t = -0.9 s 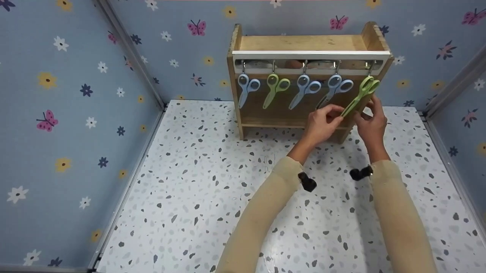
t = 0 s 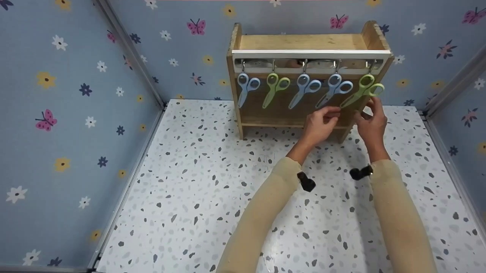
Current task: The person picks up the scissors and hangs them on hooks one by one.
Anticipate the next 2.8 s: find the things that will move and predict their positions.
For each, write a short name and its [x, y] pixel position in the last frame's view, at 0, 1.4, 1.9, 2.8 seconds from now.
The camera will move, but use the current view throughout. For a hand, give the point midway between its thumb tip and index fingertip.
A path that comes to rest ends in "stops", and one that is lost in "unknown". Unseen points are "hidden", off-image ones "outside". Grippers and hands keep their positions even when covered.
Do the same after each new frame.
left hand: [333, 111] [320, 114] [314, 115] [295, 121]
right hand: [355, 98] [356, 98] [359, 97] [360, 106]

